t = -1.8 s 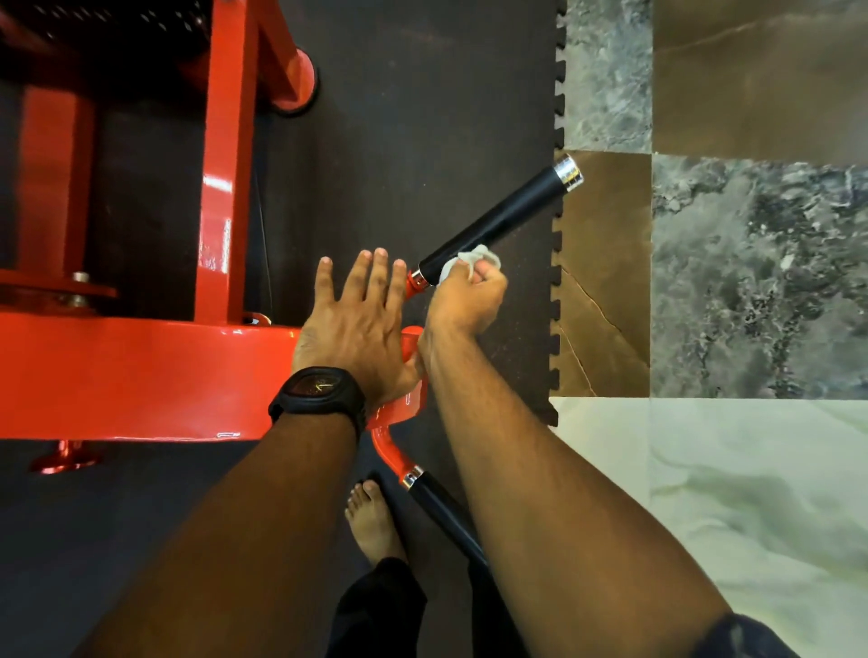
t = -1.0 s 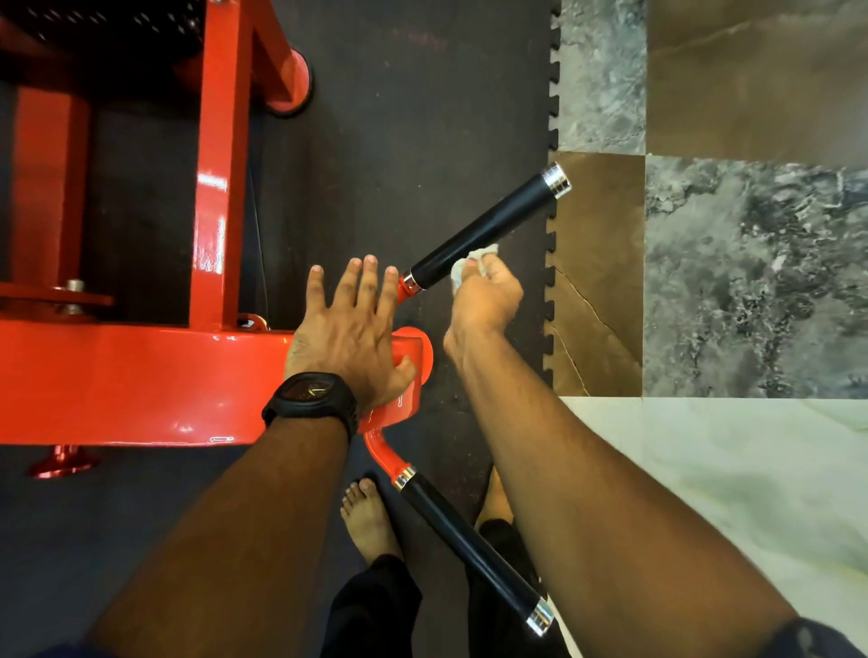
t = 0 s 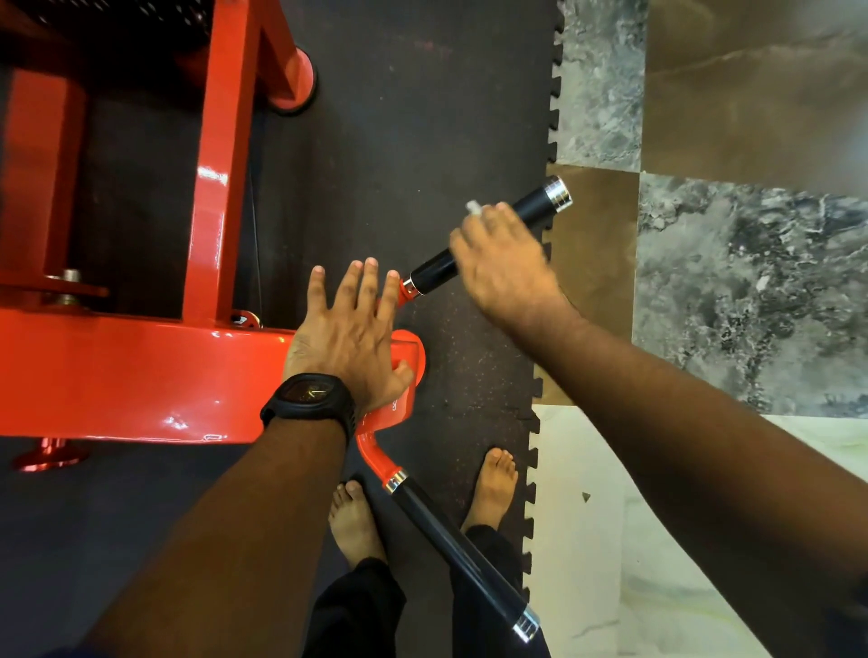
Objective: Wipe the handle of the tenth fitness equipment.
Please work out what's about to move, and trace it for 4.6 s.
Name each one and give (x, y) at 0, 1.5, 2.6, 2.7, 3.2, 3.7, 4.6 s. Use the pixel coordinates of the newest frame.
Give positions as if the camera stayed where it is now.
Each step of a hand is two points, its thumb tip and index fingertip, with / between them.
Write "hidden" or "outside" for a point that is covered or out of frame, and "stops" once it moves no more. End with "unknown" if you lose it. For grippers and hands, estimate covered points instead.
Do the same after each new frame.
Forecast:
white crumpled wet wipe: (475, 209) (539, 230) (507, 239) (477, 208) (474, 213) (492, 198) (435, 232)
right hand: (476, 249)/(470, 214) (524, 244)/(555, 226) (494, 247)/(502, 227) (482, 243)/(486, 215) (520, 256)/(478, 198) (503, 248)/(492, 193) (438, 272)/(422, 232)

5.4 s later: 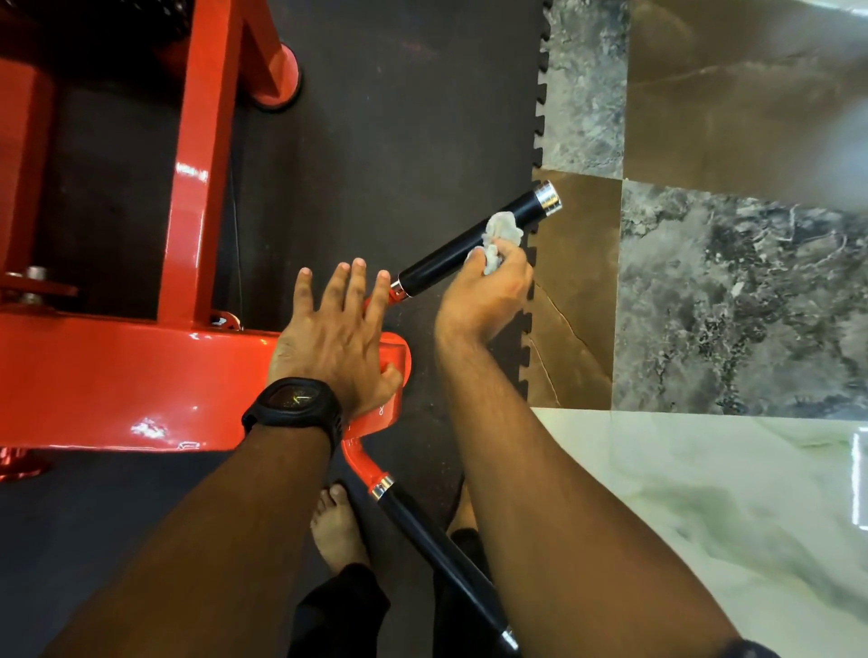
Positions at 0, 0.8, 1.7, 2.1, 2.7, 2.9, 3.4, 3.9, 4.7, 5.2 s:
white crumpled wet wipe: (500, 235) (514, 239) (425, 243) (457, 219) (514, 177) (485, 205) (463, 265) (475, 260) (276, 34) hidden
left hand: (401, 350)/(381, 262) (403, 353)/(385, 261) (404, 350)/(383, 262) (402, 350)/(383, 263) (401, 350)/(383, 262) (399, 352)/(382, 263) (403, 348)/(384, 264) (402, 354)/(384, 263) (319, 209)/outside unknown
right hand: (477, 254)/(493, 242) (496, 255)/(485, 240) (441, 271)/(435, 241) (472, 237)/(471, 209) (520, 240)/(511, 180) (503, 258)/(498, 208) (445, 279)/(457, 259) (472, 265)/(456, 256) (288, 8)/(321, 66) unknown

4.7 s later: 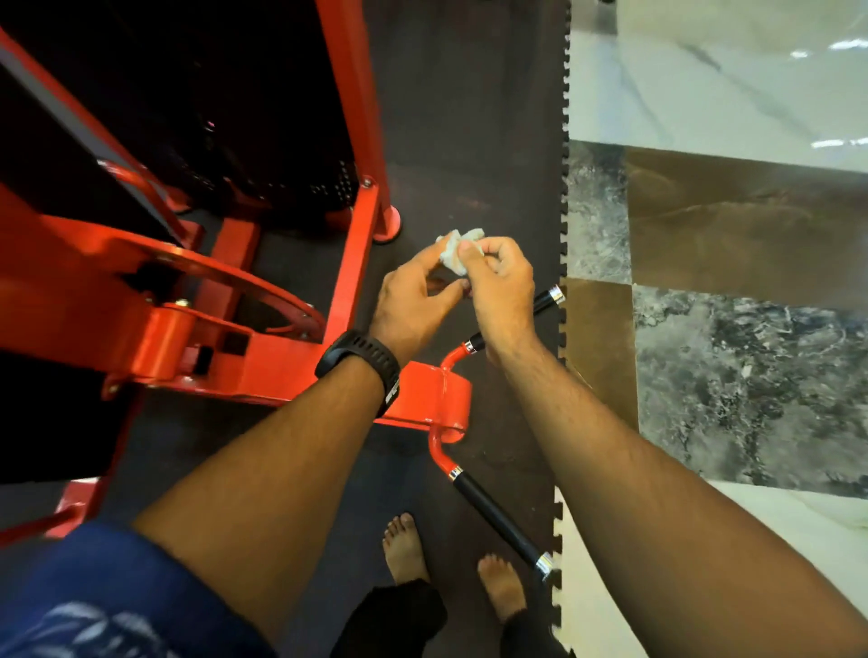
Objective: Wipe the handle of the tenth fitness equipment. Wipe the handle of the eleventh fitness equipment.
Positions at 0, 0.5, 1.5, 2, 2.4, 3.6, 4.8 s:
white crumpled wet wipe: (460, 250) (268, 189) hidden hidden hidden hidden outside
left hand: (467, 289)/(461, 239) (220, 199)/(209, 209) unknown
right hand: (465, 246)/(468, 255) (263, 127)/(299, 199) unknown

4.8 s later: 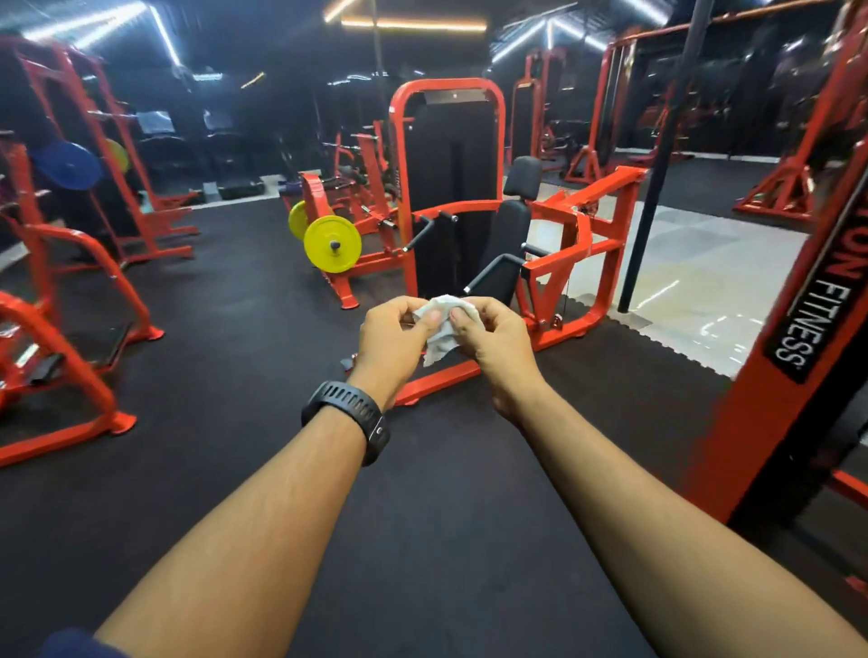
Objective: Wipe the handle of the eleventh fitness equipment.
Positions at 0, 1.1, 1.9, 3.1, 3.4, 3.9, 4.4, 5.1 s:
white crumpled wet wipe: (443, 324) (471, 237) (521, 234) (531, 242) (532, 242) (530, 244) (541, 250) (534, 243)
left hand: (437, 310)/(437, 310) (465, 235)/(465, 231) (512, 232)/(515, 230) (524, 245)/(530, 246) stops
right hand: (456, 313)/(451, 308) (476, 239)/(475, 231) (523, 236)/(523, 231) (531, 244)/(531, 245) (533, 248)/(531, 245) (534, 249)/(529, 248) (542, 245)/(545, 250) (531, 247)/(527, 247)

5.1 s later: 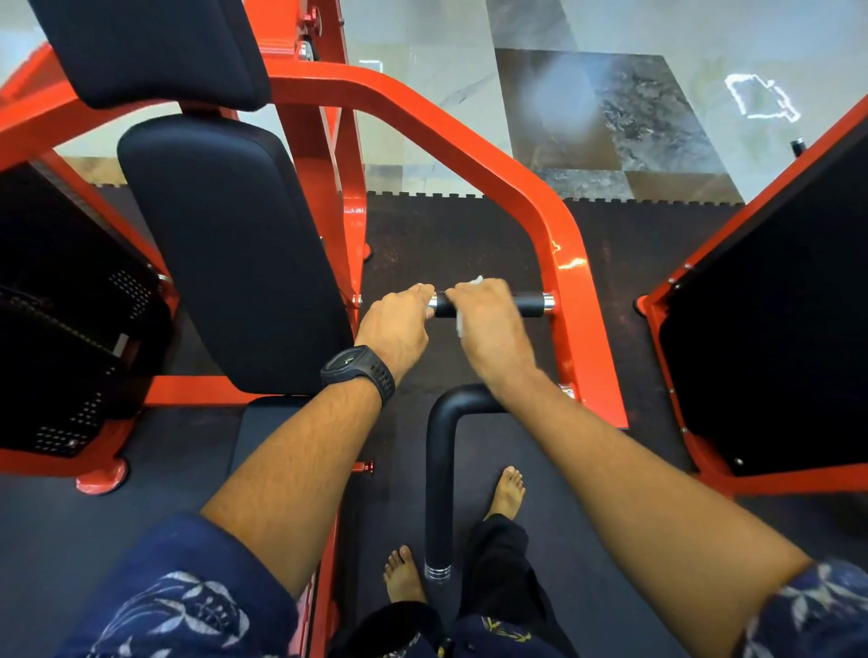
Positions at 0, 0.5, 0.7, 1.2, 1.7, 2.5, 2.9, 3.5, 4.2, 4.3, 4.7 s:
white crumpled wet wipe: (467, 296) (452, 280) (469, 309) (509, 286) (518, 288) (457, 315) (462, 275) (489, 284) (524, 284) (507, 283) (488, 301)
right hand: (472, 315)/(460, 322) (472, 325)/(445, 296) (478, 308)/(472, 313) (520, 325)/(505, 311) (525, 323)/(506, 305) (453, 314)/(454, 306) (468, 292)/(462, 265) (514, 293)/(499, 278) (514, 313)/(510, 277) (514, 317)/(505, 270) (478, 305)/(493, 306)

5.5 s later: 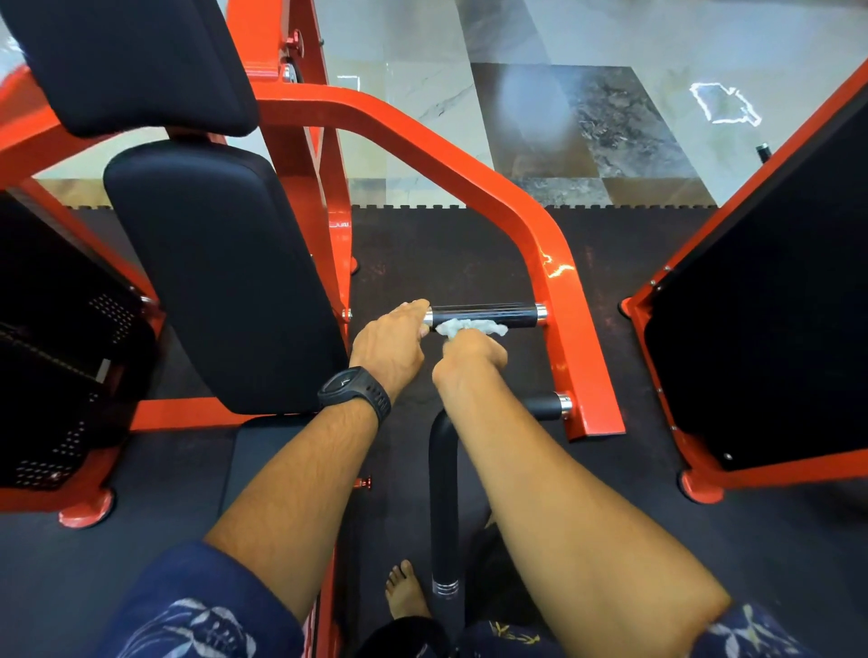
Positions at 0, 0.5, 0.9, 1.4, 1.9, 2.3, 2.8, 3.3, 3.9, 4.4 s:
white crumpled wet wipe: (471, 327) (460, 316) (448, 292) (445, 313) (434, 317) (449, 317) (467, 318) (500, 310) (505, 326) (471, 327)
right hand: (462, 346)/(459, 328) (461, 320)/(462, 314) (460, 316)/(442, 316) (460, 342)/(447, 328) (455, 325)/(442, 316) (453, 322)/(447, 315) (470, 318)/(468, 308) (510, 321)/(507, 310) (503, 326)/(501, 320) (470, 327)/(470, 320)

